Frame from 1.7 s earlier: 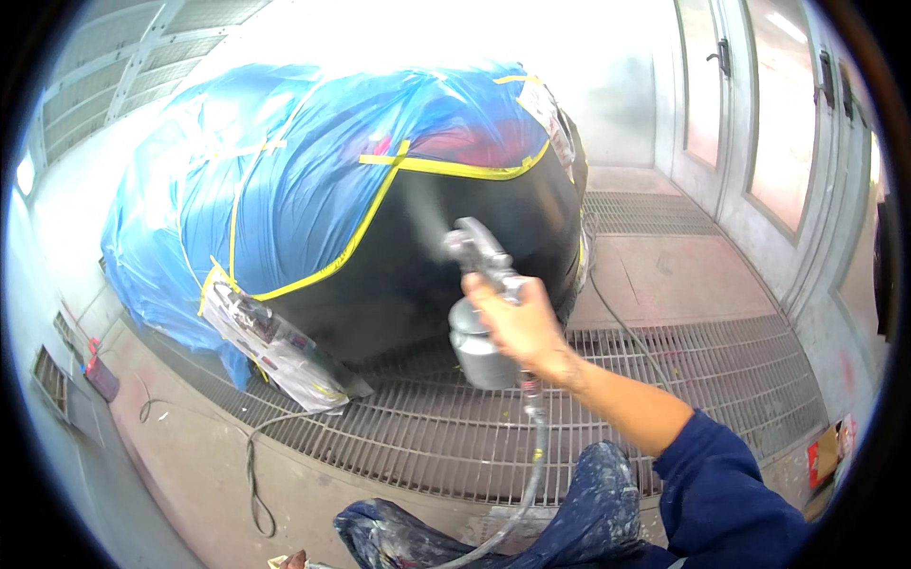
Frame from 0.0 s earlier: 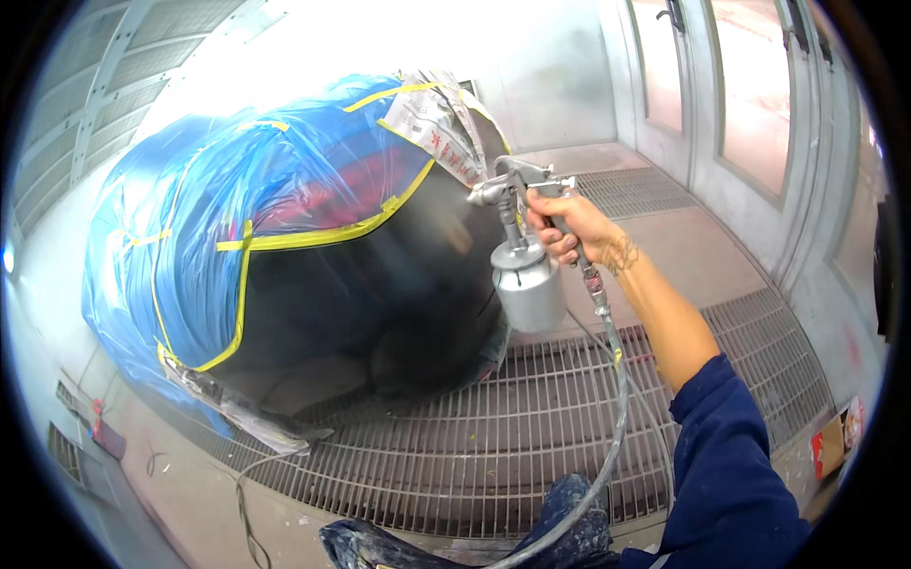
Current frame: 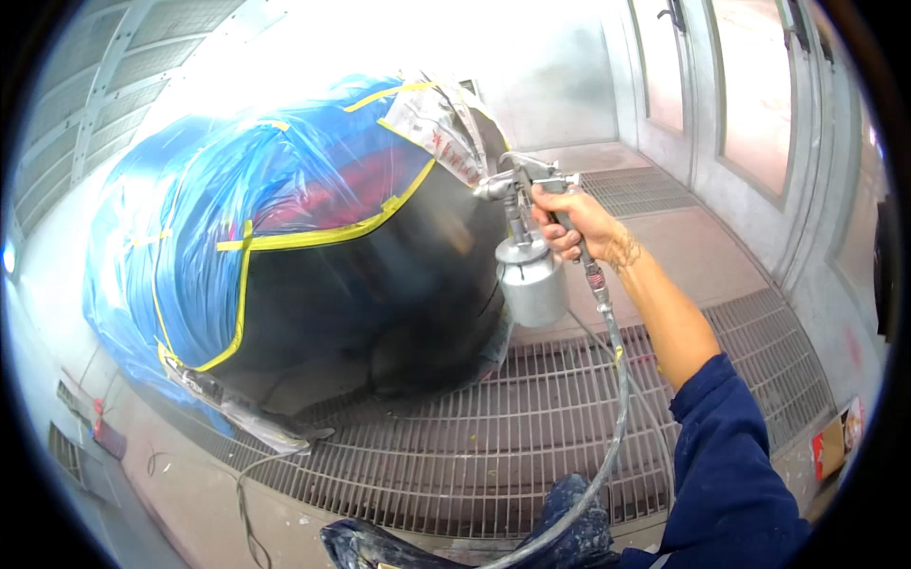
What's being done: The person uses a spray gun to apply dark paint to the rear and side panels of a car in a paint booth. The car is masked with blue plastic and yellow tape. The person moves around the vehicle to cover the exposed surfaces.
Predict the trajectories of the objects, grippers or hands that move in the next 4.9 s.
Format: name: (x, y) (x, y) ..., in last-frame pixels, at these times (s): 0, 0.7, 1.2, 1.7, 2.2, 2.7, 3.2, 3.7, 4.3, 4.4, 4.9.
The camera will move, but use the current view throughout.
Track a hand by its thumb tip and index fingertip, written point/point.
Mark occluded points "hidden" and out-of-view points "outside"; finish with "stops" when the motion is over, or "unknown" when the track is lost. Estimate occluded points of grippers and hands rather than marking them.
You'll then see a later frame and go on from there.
silver spray gun with paint cup: (525, 223) (502, 355) (561, 278) (522, 384) (555, 342) (525, 414) (563, 345) (533, 405) (562, 387) (562, 392) (439, 475)
gray air hose: (606, 469) (604, 522) (592, 495) (581, 528) (569, 522) (555, 550) (560, 513) (534, 537) (504, 532) (490, 536) outside
pale yellow cloth: hidden hidden (402, 566) (399, 567) (397, 568) (407, 566) (417, 563) outside outside outside outside
right hand: (535, 189)/(548, 221) (517, 358)/(525, 369) (573, 260)/(577, 284) (528, 396)/(519, 403) (562, 341)/(566, 350) (531, 425)/(518, 416) (570, 342)/(572, 352) (530, 418)/(527, 416) (554, 399)/(553, 396) (549, 402)/(551, 399) (428, 487)/(437, 475)

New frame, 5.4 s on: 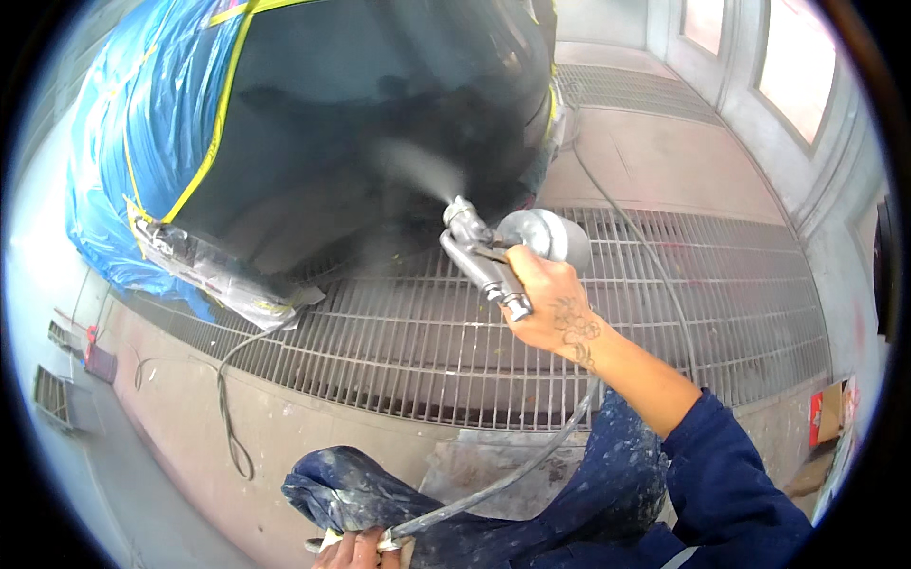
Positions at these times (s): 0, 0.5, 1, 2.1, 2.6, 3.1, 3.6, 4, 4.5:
silver spray gun with paint cup: (505, 253) (601, 256) (563, 286) (518, 338) (398, 350) (329, 345) (330, 302) (248, 232) (596, 324)
gray air hose: (515, 475) (496, 471) (497, 495) (449, 491) (356, 471) (334, 475) (370, 488) (394, 473) (407, 497)
pale yellow cloth: (356, 545) (294, 529) (294, 521) (279, 511) (257, 512) (238, 513) (220, 512) (230, 500) (241, 487)
left hand: (384, 559)/(378, 547) (337, 554)/(325, 540) (336, 547)/(321, 535) (327, 535)/(314, 522) (317, 563)/(305, 550) (307, 563)/(290, 548) (251, 538)/(240, 525) (226, 549)/(221, 539) (221, 472)/(217, 465)
right hand: (509, 293)/(513, 270) (613, 275)/(598, 260) (567, 308)/(554, 307) (509, 345)/(515, 342) (388, 359)/(404, 358) (321, 355)/(337, 353) (321, 322)/(335, 324) (239, 226)/(259, 254) (607, 304)/(605, 305)

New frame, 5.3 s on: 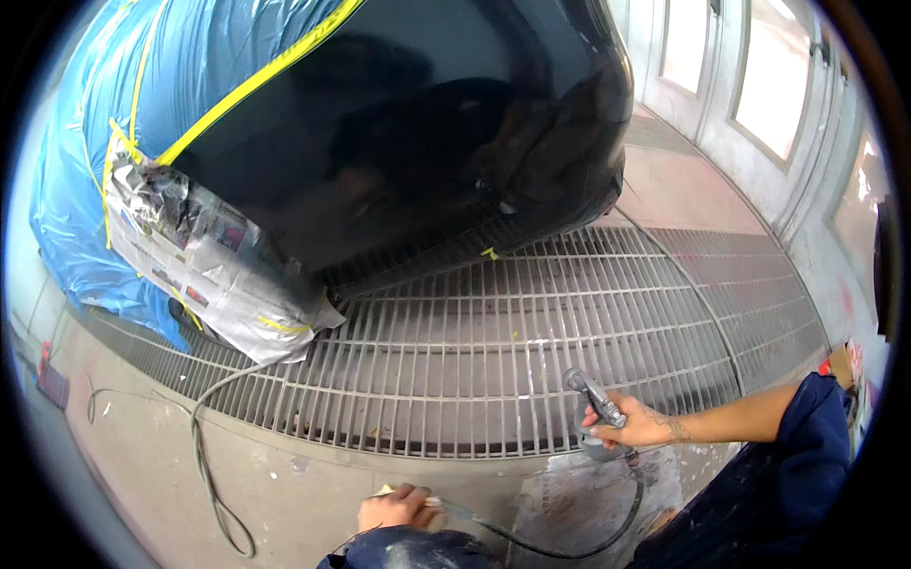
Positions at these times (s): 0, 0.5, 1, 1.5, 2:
silver spray gun with paint cup: (598, 413) (569, 430) (594, 419) (747, 427) (836, 403)
gray air hose: (567, 556) (557, 562) (564, 555) (567, 556) (804, 473)
left hand: (442, 512)/(427, 494) (462, 530)/(445, 513) (452, 518)/(435, 499) (409, 546)/(376, 541) (739, 438)/(724, 436)
right hand: (593, 434)/(591, 417) (577, 456)/(567, 437) (603, 461)/(593, 431) (747, 421)/(746, 424) (839, 406)/(833, 401)

